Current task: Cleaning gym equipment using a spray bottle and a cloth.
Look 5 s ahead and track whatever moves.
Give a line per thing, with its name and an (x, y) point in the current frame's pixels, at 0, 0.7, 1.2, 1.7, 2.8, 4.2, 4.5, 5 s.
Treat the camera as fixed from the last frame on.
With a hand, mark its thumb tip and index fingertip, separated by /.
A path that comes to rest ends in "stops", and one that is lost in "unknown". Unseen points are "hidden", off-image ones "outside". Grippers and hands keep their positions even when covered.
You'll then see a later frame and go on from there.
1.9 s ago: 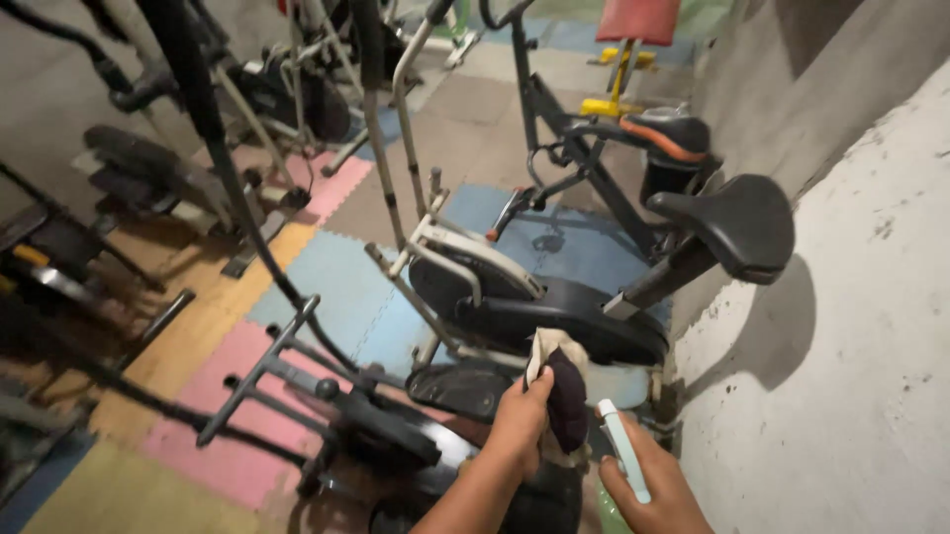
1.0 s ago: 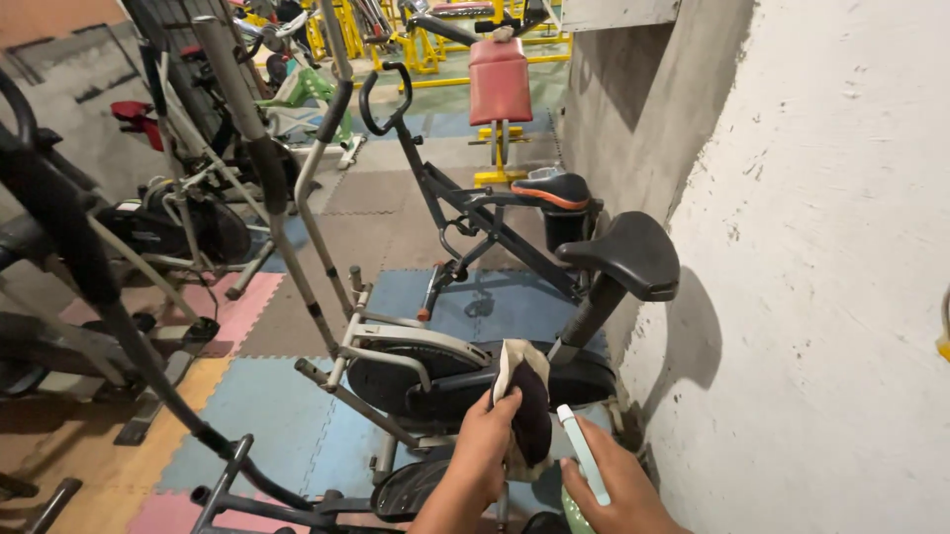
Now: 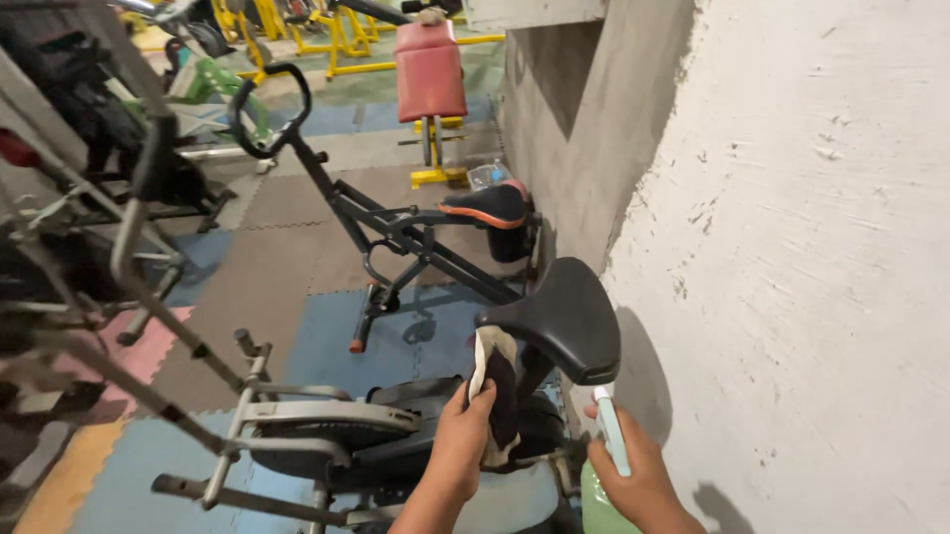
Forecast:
purple and cream cleaning cloth: (497, 389) (555, 292) (569, 289) (542, 263) (574, 287) (518, 295) (522, 287) (493, 292)
green spray bottle: (609, 475) (608, 434) (626, 411) (626, 419) (623, 401) (584, 393) (585, 391) (594, 397)
left hand: (487, 390)/(498, 383) (550, 327)/(547, 286) (609, 306)/(605, 288) (572, 272)/(567, 253) (627, 306)/(618, 303) (527, 319)/(541, 279) (521, 302)/(518, 270) (491, 312)/(490, 280)
right hand: (598, 448)/(589, 410) (600, 416)/(599, 392) (620, 415)/(613, 391) (613, 425)/(614, 398) (616, 400)/(612, 372) (578, 392)/(576, 361) (578, 391)/(574, 361) (587, 393)/(588, 356)

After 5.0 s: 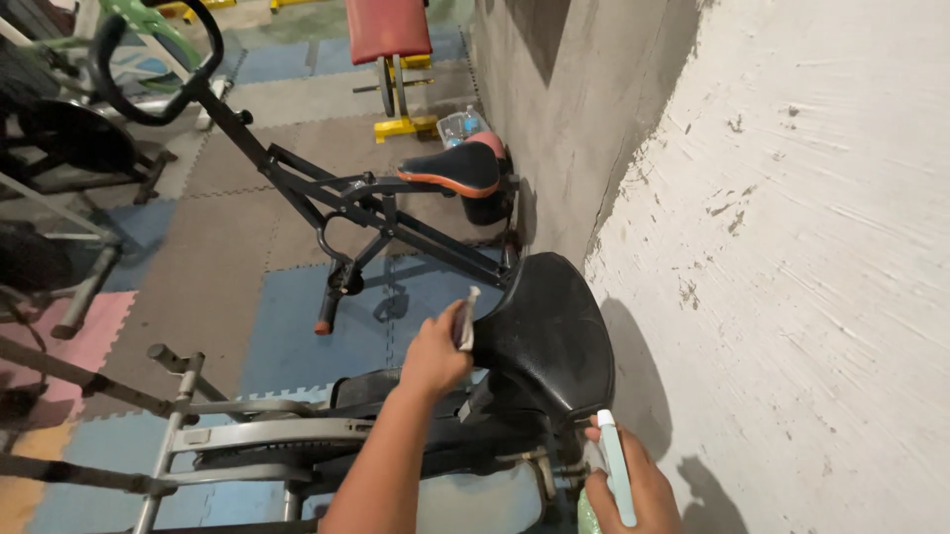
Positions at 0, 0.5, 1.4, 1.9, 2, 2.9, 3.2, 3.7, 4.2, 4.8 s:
purple and cream cleaning cloth: (466, 320) (474, 377) (568, 392) (564, 307) (559, 293) (453, 365) outside outside outside outside
green spray bottle: (609, 492) (628, 513) (643, 503) (644, 472) (650, 468) (624, 476) (564, 518) outside outside (413, 515)
left hand: (464, 350)/(461, 302) (510, 392)/(514, 387) (611, 449)/(611, 388) (615, 333)/(610, 293) (608, 317)/(603, 279) (454, 391)/(458, 371) outside/(332, 533) outside outside outside
right hand: (599, 485)/(598, 427) (624, 498)/(628, 442) (637, 492)/(642, 437) (638, 478)/(631, 427) (642, 477)/(635, 426) (614, 495)/(608, 439) (552, 529)/(535, 472) outside outside (404, 507)/(373, 464)

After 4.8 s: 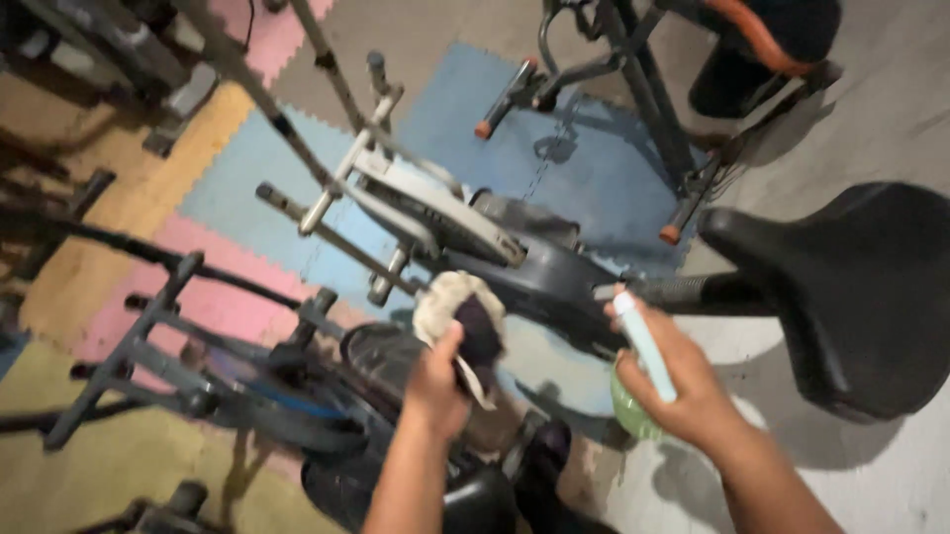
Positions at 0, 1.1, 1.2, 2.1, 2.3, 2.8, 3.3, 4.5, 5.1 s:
purple and cream cleaning cloth: (465, 326) (847, 212) (847, 231) (832, 226) (832, 227) (817, 210) (845, 183) (854, 220) outside
green spray bottle: (638, 378) (906, 416) (924, 421) (923, 385) (927, 391) (929, 426) (900, 428) outside (898, 482)
left hand: (452, 329)/(477, 325) (904, 239)/(891, 196) (906, 262)/(887, 227) (890, 244)/(871, 238) (886, 248)/(859, 244) (867, 224)/(810, 246) (846, 178)/(822, 202) (907, 245)/(885, 232) outside
right hand: (629, 365)/(617, 305) (896, 382)/(883, 348) (916, 380)/(900, 357) (917, 336)/(906, 317) (916, 337)/(912, 316) (926, 352)/(910, 325) (907, 375)/(942, 331) (930, 475)/(949, 430) (922, 438)/(947, 406)

